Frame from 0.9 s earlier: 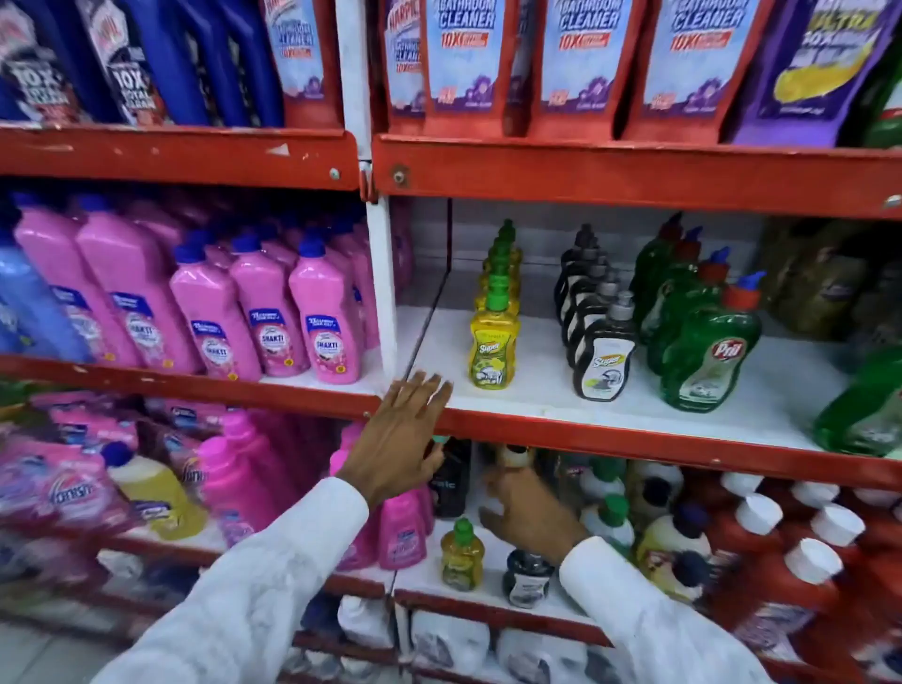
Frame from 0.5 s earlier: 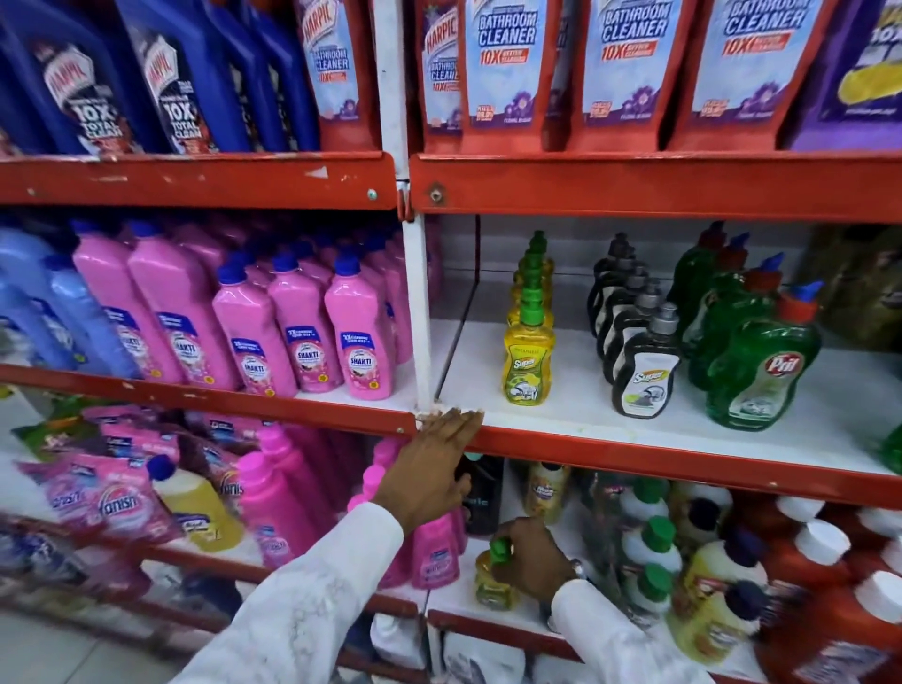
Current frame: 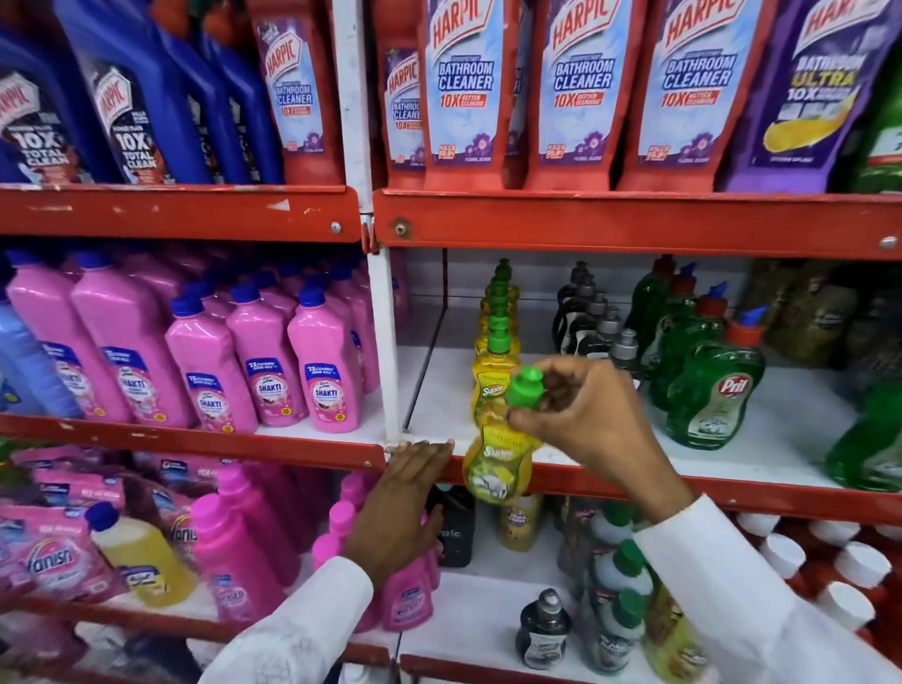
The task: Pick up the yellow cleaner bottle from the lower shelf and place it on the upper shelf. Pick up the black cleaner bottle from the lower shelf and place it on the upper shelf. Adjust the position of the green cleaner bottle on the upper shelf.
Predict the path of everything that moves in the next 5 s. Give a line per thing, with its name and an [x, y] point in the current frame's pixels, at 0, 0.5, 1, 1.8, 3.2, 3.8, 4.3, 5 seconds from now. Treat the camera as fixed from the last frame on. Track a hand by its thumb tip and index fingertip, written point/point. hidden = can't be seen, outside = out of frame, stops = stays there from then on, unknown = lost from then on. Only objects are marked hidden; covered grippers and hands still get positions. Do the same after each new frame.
small yellow cleaner bottle with green cap: [502, 447] [494, 411] stops
small black cleaner bottle with grey cap: [544, 633] [544, 633] [544, 633] [554, 623] [607, 416] stops
green Pril bottle with red and blue cap: [872, 444] [872, 444] [872, 444] [872, 444] [872, 444] [872, 444] outside [849, 418]
left hand: [439, 507]/[452, 442] [444, 507]/[451, 438] [496, 510]/[501, 459] [532, 501]/[555, 456] [554, 504]/[558, 459] [669, 527]/[695, 474] [668, 519]/[693, 463] [644, 537]/[688, 475]
right hand: [504, 419]/[513, 393] [481, 383]/[497, 359] [547, 409]/[551, 387] [556, 605]/[568, 610] [601, 386]/[608, 359] [768, 456]/[784, 413] [850, 439]/outside [710, 428]/[772, 416]

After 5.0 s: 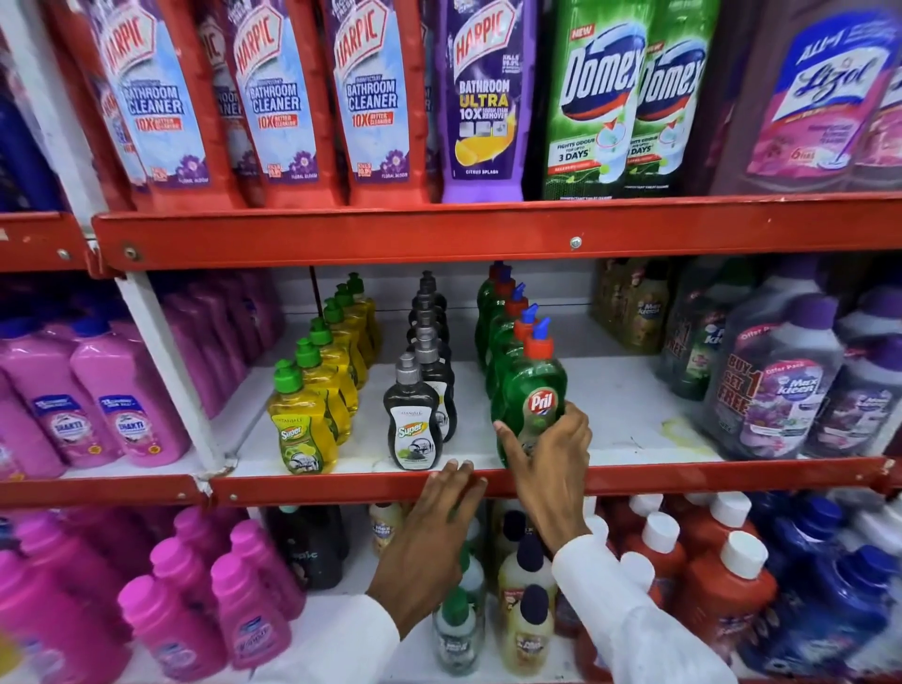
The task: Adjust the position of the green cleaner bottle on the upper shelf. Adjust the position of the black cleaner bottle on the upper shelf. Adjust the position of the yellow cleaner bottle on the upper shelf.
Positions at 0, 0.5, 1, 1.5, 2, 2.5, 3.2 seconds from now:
small black cleaner bottle with grey cap: [411, 419] [411, 419] [411, 419] [411, 419] [420, 419] [435, 420] [431, 413]
left hand: [445, 535]/[482, 469] [507, 461]/[496, 420] [515, 458]/[506, 434] [403, 467]/[416, 465] [400, 456]/[399, 436] [416, 459]/[411, 437] [260, 455]/[251, 427]
right hand: [498, 422]/[558, 405] [554, 456]/[558, 415] [559, 451]/[557, 420] [484, 472]/[484, 444] [436, 455]/[439, 427] [450, 454]/[454, 429] [357, 455]/[361, 433]

